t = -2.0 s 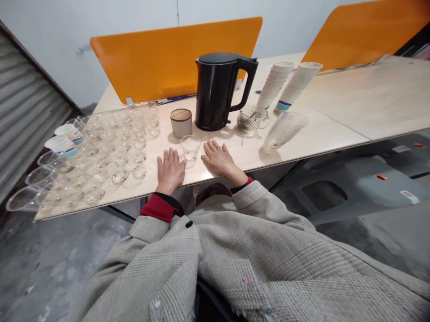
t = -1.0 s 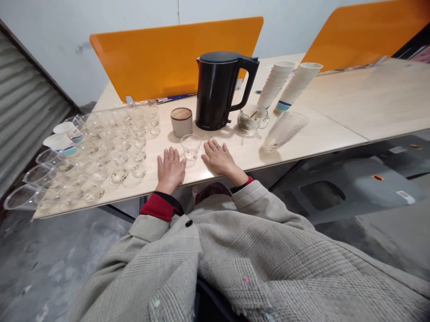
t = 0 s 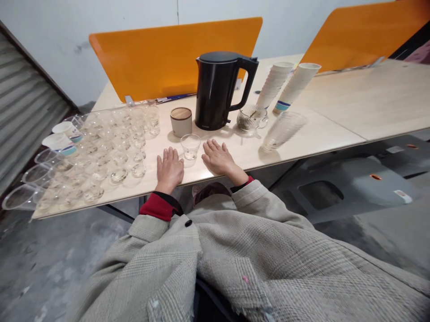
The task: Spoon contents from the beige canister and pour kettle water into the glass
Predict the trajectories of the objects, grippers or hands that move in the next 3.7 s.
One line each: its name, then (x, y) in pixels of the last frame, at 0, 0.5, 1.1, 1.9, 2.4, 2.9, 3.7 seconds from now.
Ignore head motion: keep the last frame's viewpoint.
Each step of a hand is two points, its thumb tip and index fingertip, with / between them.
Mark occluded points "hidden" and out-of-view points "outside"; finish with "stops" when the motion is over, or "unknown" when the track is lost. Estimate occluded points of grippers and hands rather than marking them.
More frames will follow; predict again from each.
right hand: (204, 155)/(204, 144) (204, 155)/(204, 144) (204, 155)/(204, 144) (204, 155)/(204, 144) (204, 156)/(204, 144) (208, 150)/(208, 139) (262, 101)/(255, 105)

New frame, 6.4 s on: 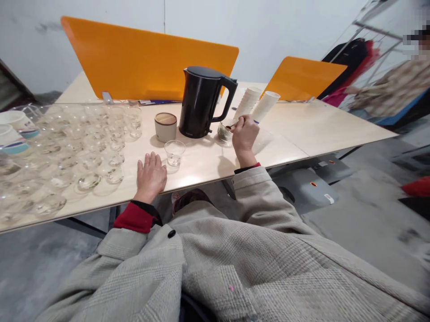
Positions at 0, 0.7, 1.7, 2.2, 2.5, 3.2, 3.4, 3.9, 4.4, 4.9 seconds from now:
right hand: (242, 115)/(234, 120) (191, 157)/(192, 147) (187, 163)/(187, 152) unknown

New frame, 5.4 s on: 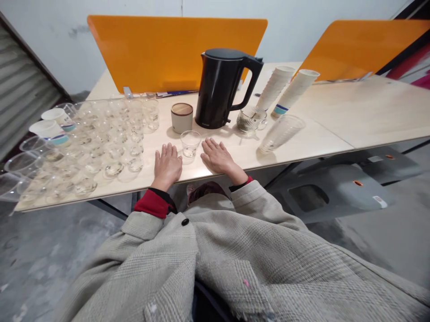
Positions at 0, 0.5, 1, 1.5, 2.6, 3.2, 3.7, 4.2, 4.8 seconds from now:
clear plastic cup: (190, 145) (190, 145) (190, 145) (190, 145) (154, 139) (152, 136) (152, 131) stops
left hand: (179, 157)/(174, 146) (179, 156)/(175, 146) (179, 156)/(174, 146) (179, 158)/(175, 148) (183, 170)/(179, 159) (182, 170)/(178, 159) (182, 169)/(178, 159) stops

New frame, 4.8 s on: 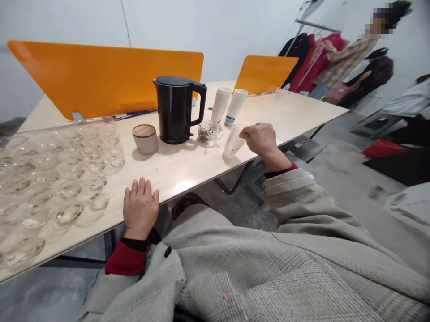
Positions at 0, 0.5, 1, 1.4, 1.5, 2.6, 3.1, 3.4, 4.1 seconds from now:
clear plastic cup: (236, 137) (250, 121) (160, 150) (150, 157) stops
right hand: (242, 133)/(239, 135) (248, 122)/(244, 129) (163, 149)/(163, 155) (154, 155)/(155, 161) (154, 156)/(156, 162) (162, 172)/(161, 174) (169, 158)/(162, 161) (160, 170)/(161, 172) (155, 140)/(156, 145)

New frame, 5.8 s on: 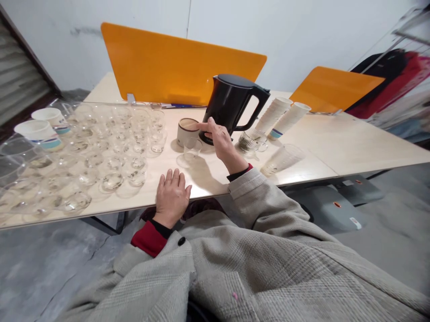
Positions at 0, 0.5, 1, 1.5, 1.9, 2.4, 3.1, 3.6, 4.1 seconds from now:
beige canister: (188, 134) (186, 135) (192, 123) (209, 163) (194, 174) (194, 173) (200, 172) stops
round wooden lid: (189, 124) (187, 123) (196, 111) (215, 151) (200, 164) (202, 163) (233, 157) (236, 163) (236, 163)
left hand: (188, 186)/(183, 174) (187, 186)/(184, 174) (188, 186)/(184, 175) (192, 185)/(184, 166) (205, 186)/(185, 157) (208, 181)/(192, 156) stops
right hand: (211, 113)/(194, 125) (177, 129)/(185, 115) (186, 120)/(192, 106) (204, 161)/(207, 138) (190, 174)/(191, 150) (189, 169)/(192, 152) (224, 157)/(226, 148) (252, 141)/(262, 134) (268, 129)/(258, 134)

